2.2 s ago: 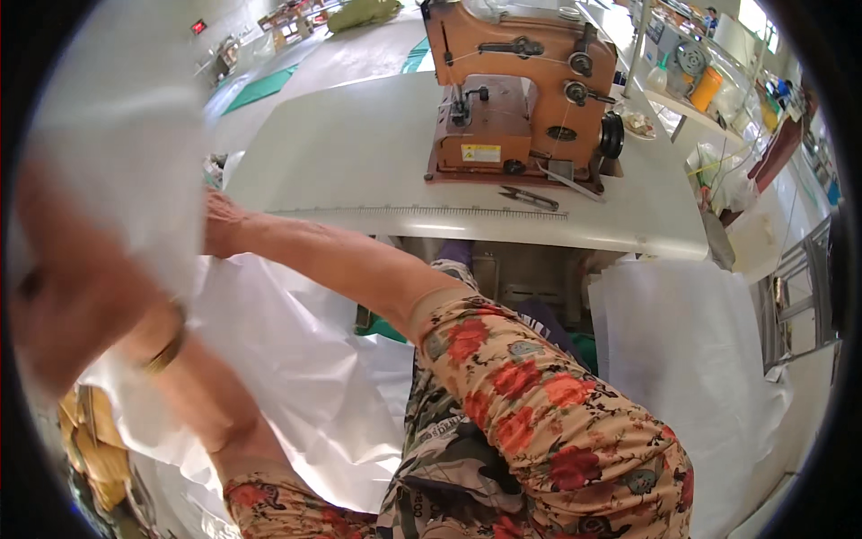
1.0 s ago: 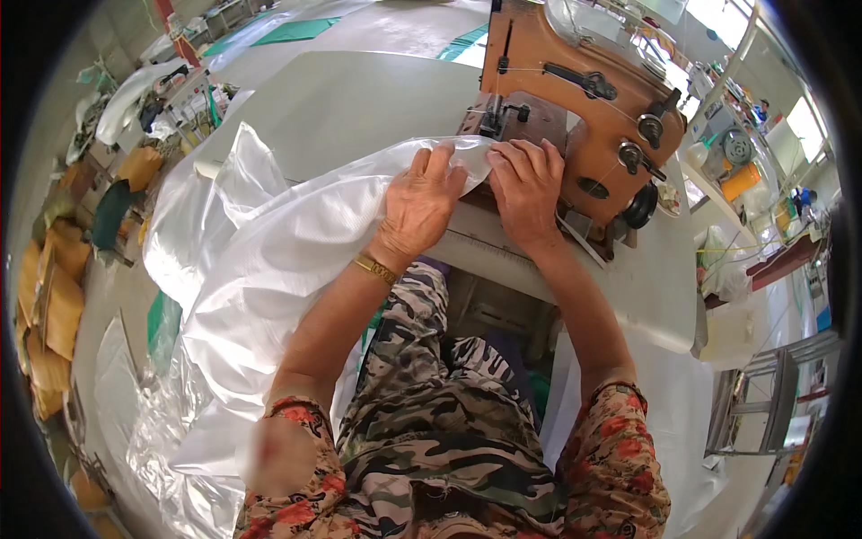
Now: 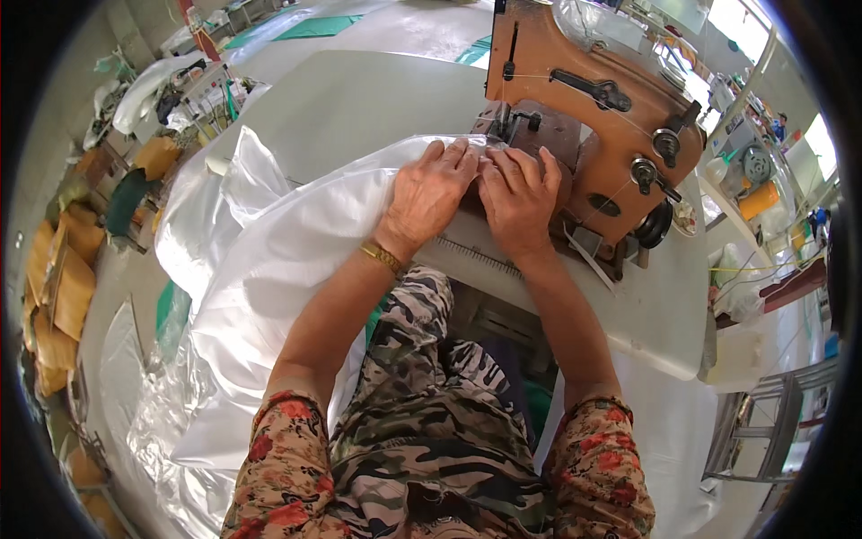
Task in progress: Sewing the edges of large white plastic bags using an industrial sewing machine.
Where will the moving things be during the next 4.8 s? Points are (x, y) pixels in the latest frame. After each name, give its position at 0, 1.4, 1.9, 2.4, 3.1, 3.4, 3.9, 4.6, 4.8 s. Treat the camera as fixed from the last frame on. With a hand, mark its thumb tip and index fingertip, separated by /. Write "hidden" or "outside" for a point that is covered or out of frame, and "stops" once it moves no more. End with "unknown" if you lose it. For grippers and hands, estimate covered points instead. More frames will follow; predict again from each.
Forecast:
white woven plastic bag: (294, 256) (311, 241) (304, 250) (306, 254) (305, 253) (307, 247) (300, 250) stops
left hand: (458, 176)/(473, 148) (467, 168)/(477, 145) (461, 173)/(453, 166) (463, 199)/(465, 189) (460, 198)/(468, 182) (454, 199)/(463, 188) (461, 182)/(470, 167) (450, 163)/(463, 144) (456, 152)/(466, 138)

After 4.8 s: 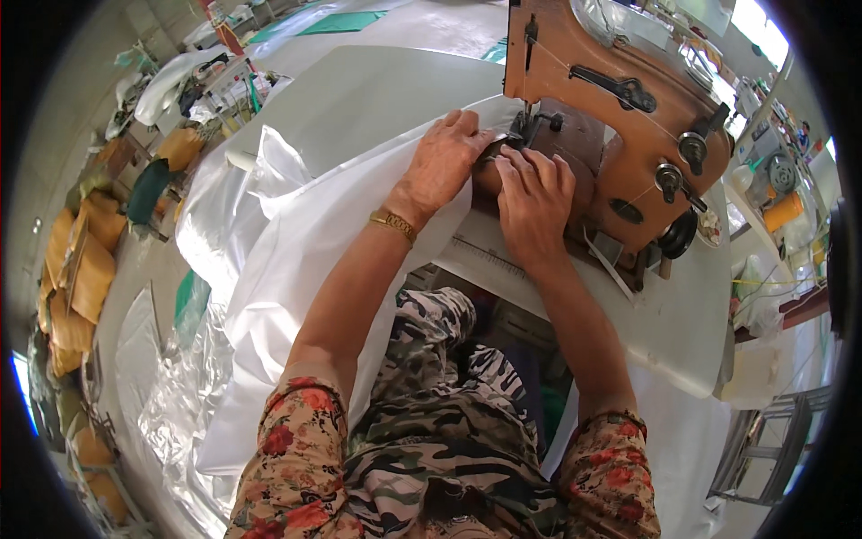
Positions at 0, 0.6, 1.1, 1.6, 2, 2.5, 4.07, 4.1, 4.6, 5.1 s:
white woven plastic bag: (310, 243) (304, 257) (299, 262) (312, 247) (312, 252) (313, 251) (315, 333) (312, 338) (322, 368) (350, 361)
black thread snips: hidden hidden hidden hidden (556, 260) (527, 234) (545, 307) (540, 315) (541, 355) (584, 400)
left hand: (477, 151)/(488, 136) (473, 127)/(479, 122) (441, 135)/(450, 127) (437, 135)/(442, 128) (440, 133)/(445, 121) (449, 140)/(453, 126) (372, 368)/(377, 374) (371, 373)/(375, 378) (370, 401)/(377, 407) (377, 413)/(383, 416)
right hand: (504, 183)/(502, 160) (496, 192)/(491, 172) (481, 210)/(474, 192) (545, 213)/(544, 195) (577, 290)/(586, 276) (536, 257)/(538, 230) (504, 301)/(497, 264) (495, 310)/(487, 265) (493, 358)/(469, 362) (532, 402)/(525, 377)

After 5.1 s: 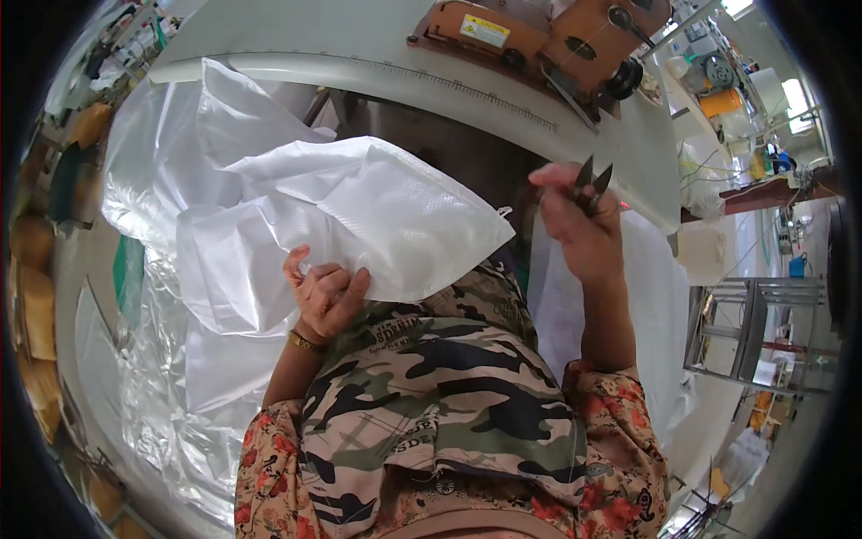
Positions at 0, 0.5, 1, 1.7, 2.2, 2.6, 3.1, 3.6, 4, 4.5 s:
white woven plastic bag: (317, 222) (334, 228) (328, 236) (288, 250) (241, 292) (238, 280) (229, 307) (169, 363) outside outside
black thread snips: (589, 187) (598, 212) (592, 164) (551, 113) hidden hidden hidden hidden (561, 122) (561, 122)
left hand: (357, 279)/(366, 276) (352, 288)/(363, 281) (355, 287)/(366, 283) (394, 286)/(395, 266) (248, 381)/(222, 409) (269, 356)/(270, 348) (298, 271)/(268, 243) (160, 420)/(151, 395) outside (193, 370)/(193, 365)
right hand: (538, 198)/(524, 172) (554, 199)/(552, 194) (577, 159)/(583, 151) (553, 113)/(557, 95) (361, 176)/(357, 98) (294, 181)/(303, 145) (301, 296)/(287, 274) (254, 173)/(244, 148) (321, 90)/(327, 72) (390, 93)/(365, 49)

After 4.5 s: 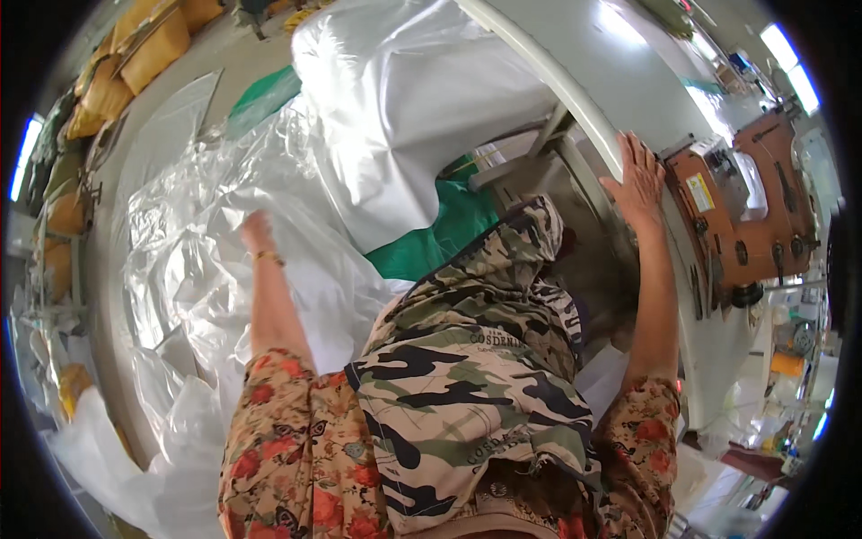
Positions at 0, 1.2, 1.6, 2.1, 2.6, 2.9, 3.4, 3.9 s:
white woven plastic bag: (404, 101) (456, 74) (480, 81) (407, 163) (575, 188) (701, 245) (656, 238) (570, 235)
left hand: (255, 213)/(259, 209) (400, 183)/(394, 184) (382, 131)/(377, 124) (194, 147)/(210, 106) (278, 154)/(299, 118) (487, 258)/(498, 249) (450, 266)/(454, 269) (523, 298)/(520, 275)
right hand: (610, 176)/(623, 133) (610, 178)/(630, 141) (538, 191)/(544, 179) (530, 113)/(499, 98) (402, 274)/(398, 271) (376, 298)/(383, 291) (554, 257)/(544, 252) (559, 269)/(551, 269)

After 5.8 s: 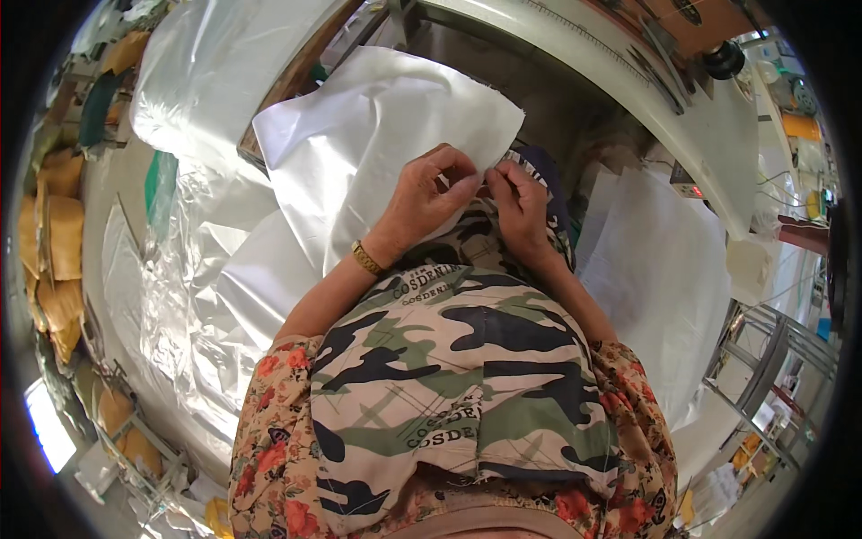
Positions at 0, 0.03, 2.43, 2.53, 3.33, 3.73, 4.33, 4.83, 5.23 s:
white woven plastic bag: (377, 148) (377, 148) (368, 11) (416, 4) (437, 89) (397, 111) (367, 87) (354, 83) (348, 71)
clear plastic liner bag: (215, 74) (215, 74) (215, 74) (215, 74) (215, 74) (215, 74) (215, 74) (219, 55) (219, 52)
right hand: (488, 174)/(485, 179) (488, 175)/(485, 180) (626, 267)/(612, 255) (633, 231)/(627, 235) (604, 166)/(605, 154) outside outside stops

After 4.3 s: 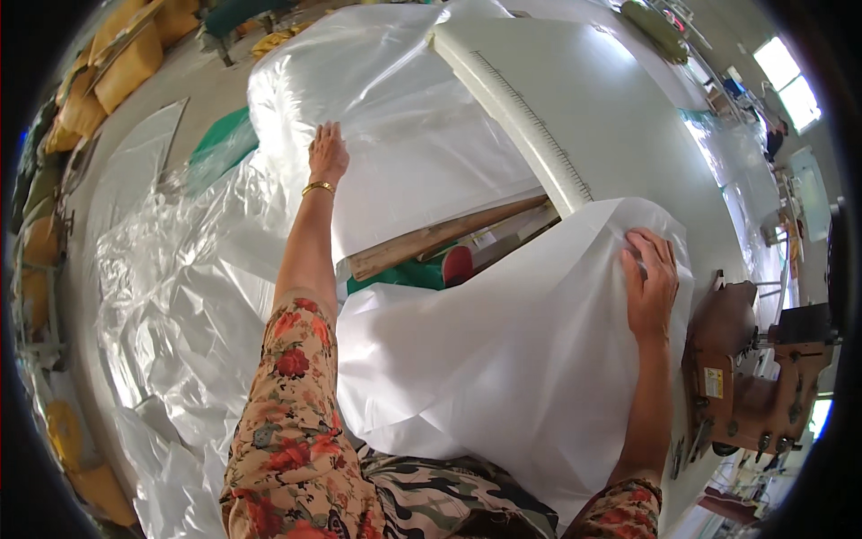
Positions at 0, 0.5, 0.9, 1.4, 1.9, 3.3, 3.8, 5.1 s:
white woven plastic bag: (519, 350) (518, 350) (525, 343) (521, 344) (517, 349) outside stops
clear plastic liner bag: (377, 121) (392, 117) (394, 110) (383, 105) (381, 80) outside (529, 521) outside
left hand: (342, 142)/(336, 123) (372, 139)/(365, 133) (364, 126)/(360, 124) (354, 108)/(347, 109) (341, 127)/(340, 132) unknown
right hand: (628, 251)/(632, 238) (630, 258)/(635, 240) (630, 260)/(635, 242) (631, 260)/(636, 242) (627, 255)/(632, 240) outside (699, 395)/(681, 399) (642, 450)/(635, 437)

